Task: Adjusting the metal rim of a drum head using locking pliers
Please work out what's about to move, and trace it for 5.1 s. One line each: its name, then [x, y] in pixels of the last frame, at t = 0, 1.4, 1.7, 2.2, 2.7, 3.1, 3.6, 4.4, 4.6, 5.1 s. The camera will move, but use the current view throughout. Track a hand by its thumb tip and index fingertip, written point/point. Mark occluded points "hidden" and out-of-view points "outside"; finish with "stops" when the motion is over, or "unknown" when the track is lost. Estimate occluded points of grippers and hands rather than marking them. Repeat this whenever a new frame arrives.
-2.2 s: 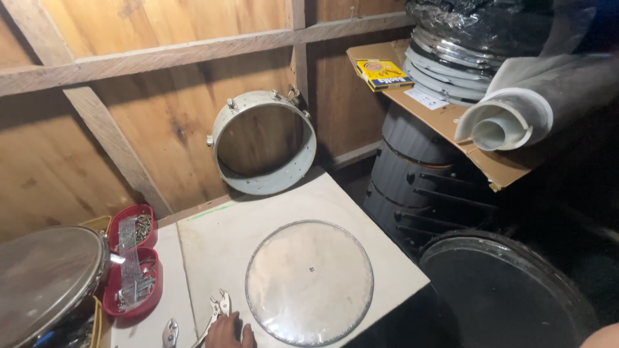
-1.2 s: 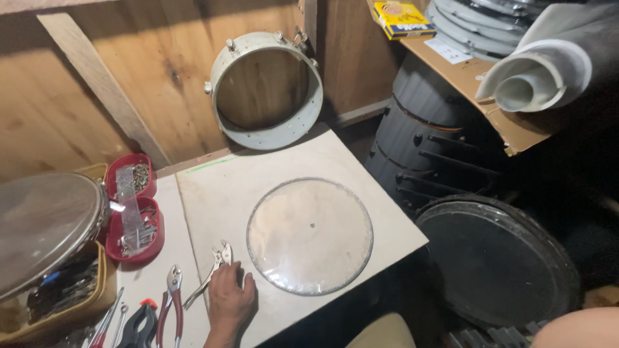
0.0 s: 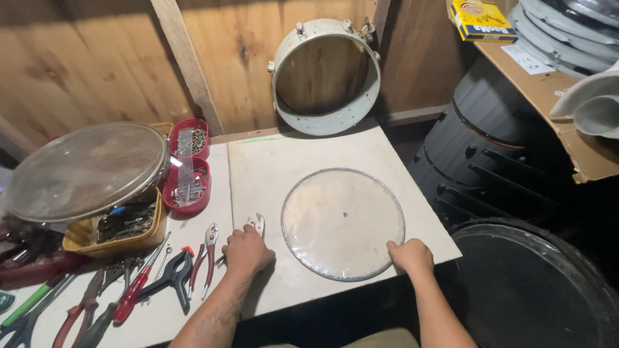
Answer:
clear drum head with thin metal rim: [342, 224] [374, 156] [370, 155] [373, 167] [369, 157] [391, 152] [402, 151] [367, 160] [362, 168] [356, 178]
silver locking pliers: [252, 235] [319, 266] [318, 266] [309, 273] [267, 252] [271, 259] [274, 259] [272, 258] [270, 259] [261, 253]
left hand: [272, 252]/[246, 233] [309, 307]/[331, 269] [308, 304]/[331, 265] [304, 308]/[319, 273] [271, 273]/[282, 243] [273, 275]/[283, 250] [276, 276]/[286, 251] [274, 274]/[285, 253] [272, 273]/[282, 252] [265, 268]/[273, 242]
right hand: [390, 243]/[406, 249] [424, 198]/[421, 200] [422, 199]/[418, 199] [453, 201]/[422, 201] [453, 210]/[425, 212] [419, 224]/[424, 226] [395, 237]/[419, 233] [402, 245]/[420, 235] [406, 248]/[422, 239] [412, 251]/[425, 239]

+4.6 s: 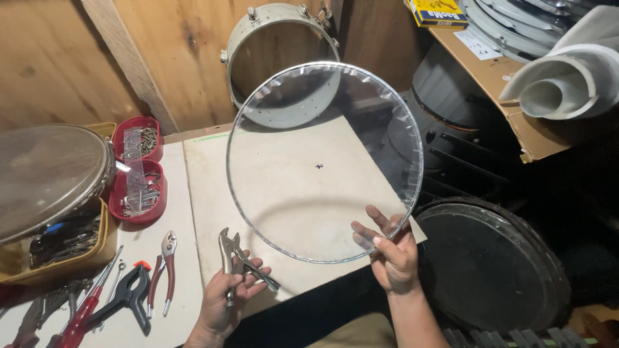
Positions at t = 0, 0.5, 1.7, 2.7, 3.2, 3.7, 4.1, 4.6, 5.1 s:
clear drum head with thin metal rim: [325, 162] [321, 173] [331, 188] [332, 184] [335, 185] [339, 182] [331, 180] [324, 182] [321, 189]
silver locking pliers: [235, 265] [225, 260] [212, 225] [212, 230] [223, 239] [226, 239] [215, 236] [208, 237] [203, 236]
left hand: [240, 279]/[250, 255] [231, 275]/[238, 246] [214, 258]/[230, 209] [215, 265]/[232, 215] [224, 277]/[244, 222] [227, 275]/[245, 223] [218, 262]/[231, 225] [211, 258]/[222, 226] [209, 260]/[220, 224]
right hand: [373, 240]/[388, 229] [379, 242]/[391, 229] [404, 230]/[409, 220] [406, 234]/[412, 223] [412, 233]/[416, 220] [411, 236]/[419, 223] [391, 249]/[403, 230] [381, 252]/[388, 235] [393, 241]/[390, 230]

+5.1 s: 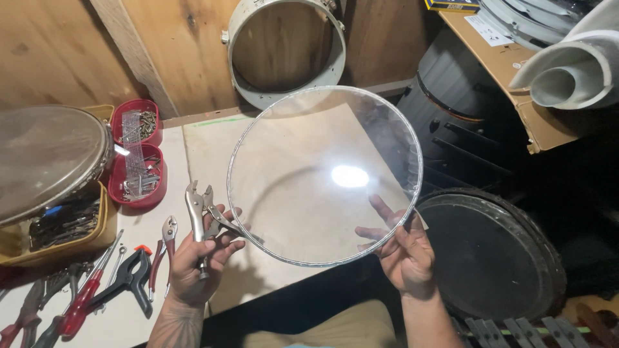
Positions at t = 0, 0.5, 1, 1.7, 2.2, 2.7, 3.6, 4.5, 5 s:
clear drum head with thin metal rim: [325, 176] [323, 179] [322, 194] [331, 204] [342, 201] [320, 204] [323, 209] [327, 211] [343, 199]
silver locking pliers: [204, 221] [195, 223] [190, 229] [204, 228] [212, 225] [232, 245] [225, 246] stops
left hand: [210, 245]/[222, 210] [202, 248]/[217, 207] [200, 249]/[216, 204] [213, 243]/[227, 206] [223, 241]/[233, 209] [243, 256]/[225, 235] [239, 207]/[235, 193] [251, 216]/[247, 201] [284, 233]/[285, 223]
right hand: [396, 229]/[394, 218] [404, 225]/[399, 216] [407, 221]/[396, 219] [409, 217]/[402, 229] [394, 218]/[398, 224] [370, 230]/[372, 228] [409, 211]/[399, 208] [413, 213]/[397, 208] [373, 222]/[383, 207]

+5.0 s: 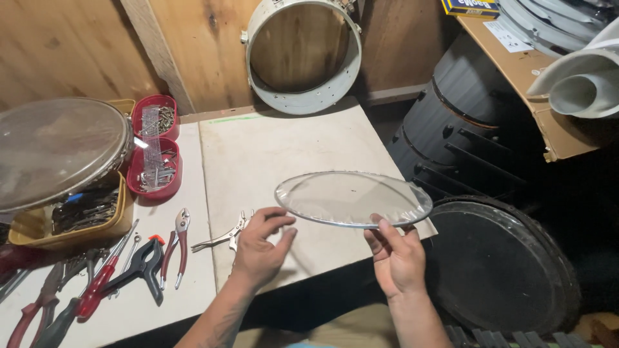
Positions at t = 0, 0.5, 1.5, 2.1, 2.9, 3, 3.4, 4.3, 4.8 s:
clear drum head with thin metal rim: [353, 199] [335, 200] [334, 210] [328, 213] [329, 208] [328, 207] [332, 194] [346, 153] [343, 154]
silver locking pliers: [234, 236] [234, 236] [234, 236] [234, 236] [245, 233] [243, 235] [226, 246] [299, 248] [297, 247]
left hand: [293, 230]/[294, 220] [312, 234]/[317, 220] [253, 226]/[261, 215] [256, 229]/[249, 210] [254, 269]/[217, 239] [252, 273]/[217, 244] [232, 255]/[229, 261] [291, 304]/[307, 280] [289, 302]/[302, 288]
right hand: [382, 223]/[392, 209] [339, 248]/[353, 223] [375, 253]/[374, 235] [383, 231]/[366, 236] [385, 219]/[373, 221] [377, 223]/[372, 220] [382, 209]/[372, 210] [403, 195]/[390, 192] [397, 195]/[384, 192]

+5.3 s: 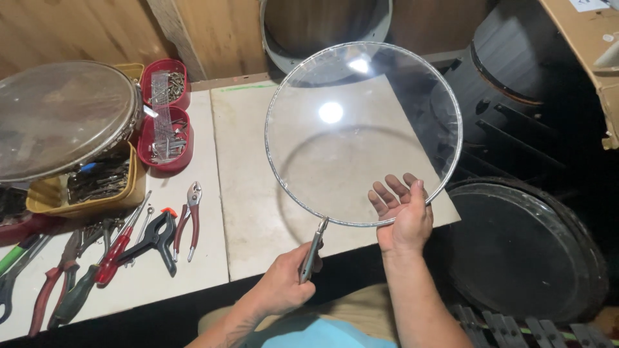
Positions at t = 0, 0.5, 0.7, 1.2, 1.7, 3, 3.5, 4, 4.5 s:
silver locking pliers: [313, 250] [316, 250] [317, 250] [308, 248] [305, 238] [308, 236] [310, 239] stops
left hand: [303, 285]/[322, 261] [306, 283]/[322, 265] [304, 283]/[317, 270] [295, 276]/[312, 259] [293, 268]/[315, 236] [298, 264]/[315, 242] [300, 266]/[318, 244] [301, 270]/[316, 237] [300, 269]/[317, 247]
right hand: [420, 182]/[405, 177] [419, 184]/[405, 179] [419, 184]/[405, 180] [440, 174]/[420, 171] [437, 165]/[422, 163] [425, 172]/[411, 170] [423, 174]/[410, 171] [421, 176]/[408, 175] [419, 178]/[406, 176]

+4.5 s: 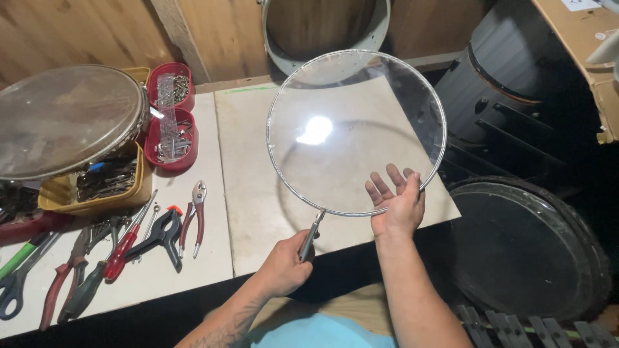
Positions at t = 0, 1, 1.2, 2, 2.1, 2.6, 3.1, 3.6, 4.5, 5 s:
silver locking pliers: [311, 236] [318, 234] [305, 229] [306, 221] [305, 221] [307, 220] [307, 222] [308, 221] [315, 224] [318, 224]
left hand: [302, 265]/[319, 244] [309, 262]/[326, 242] [296, 253]/[310, 233] [294, 247]/[307, 235] [295, 246]/[307, 237] [298, 245]/[308, 238] [298, 245]/[308, 235] [298, 244]/[308, 232] [305, 248]/[317, 236] [307, 248]/[319, 237]
right hand: [417, 174]/[405, 174] [408, 176]/[396, 173] [432, 157]/[417, 157] [421, 165]/[417, 165] [420, 168]/[420, 167] [417, 170]/[418, 170] [416, 172]/[417, 172] [413, 173]/[414, 172] [411, 170]/[409, 169] [409, 171]/[406, 170]

